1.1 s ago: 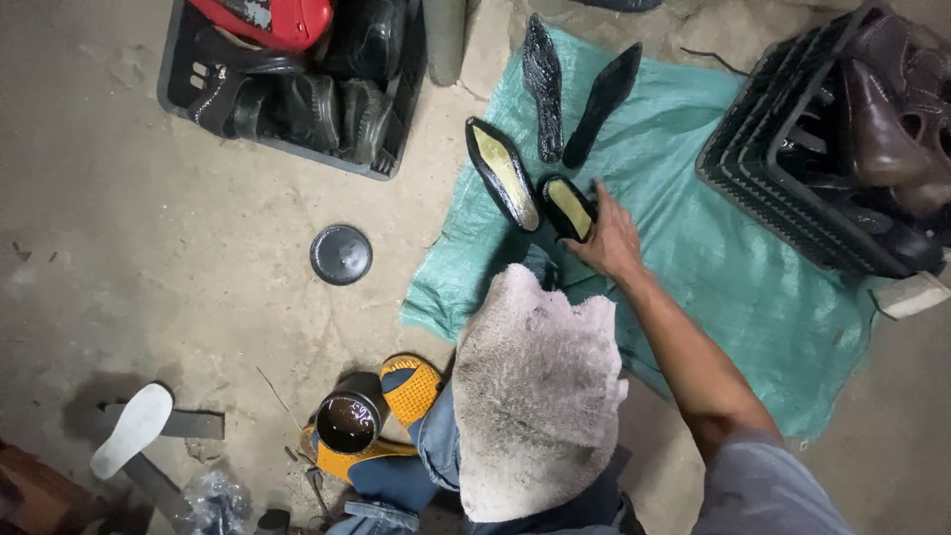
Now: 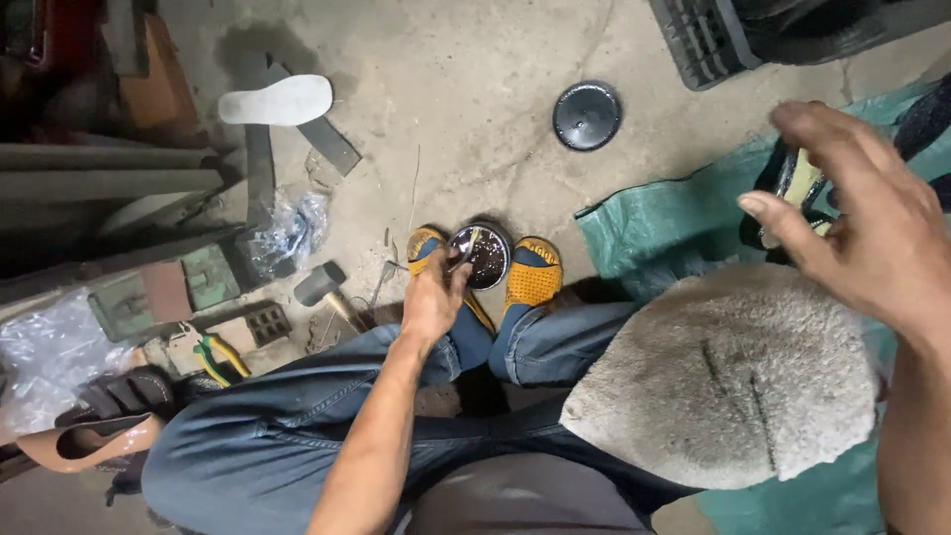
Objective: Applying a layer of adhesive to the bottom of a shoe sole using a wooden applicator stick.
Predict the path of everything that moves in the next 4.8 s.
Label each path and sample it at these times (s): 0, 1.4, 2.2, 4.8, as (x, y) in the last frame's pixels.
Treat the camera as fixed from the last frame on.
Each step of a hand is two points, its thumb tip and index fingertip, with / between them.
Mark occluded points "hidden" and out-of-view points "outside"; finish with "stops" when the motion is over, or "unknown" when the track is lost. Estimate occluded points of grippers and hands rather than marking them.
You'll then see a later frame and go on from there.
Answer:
black round plastic lid: (585, 114) (566, 122) (473, 257) hidden
left hand: (469, 266)/(453, 255) (451, 259)/(453, 260) (469, 263)/(453, 248) unknown
right hand: (749, 209)/(780, 112) (545, 154)/(566, 98) (492, 296)/(467, 228) (455, 213)/(467, 201)

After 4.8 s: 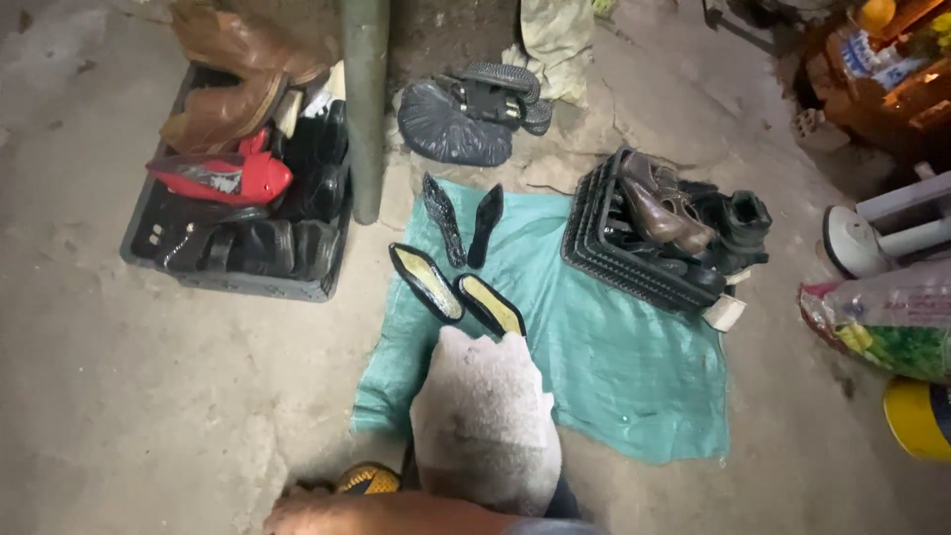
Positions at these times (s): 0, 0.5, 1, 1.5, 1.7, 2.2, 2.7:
black round plastic lid: hidden hidden outside outside outside (439, 532) outside
black adhesive jar: hidden hidden outside outside outside (445, 511) outside
right hand: outside/(273, 519) outside (275, 477)/(287, 486) outside (401, 487)/(350, 500) (442, 445)/(405, 455) outside/(352, 531)

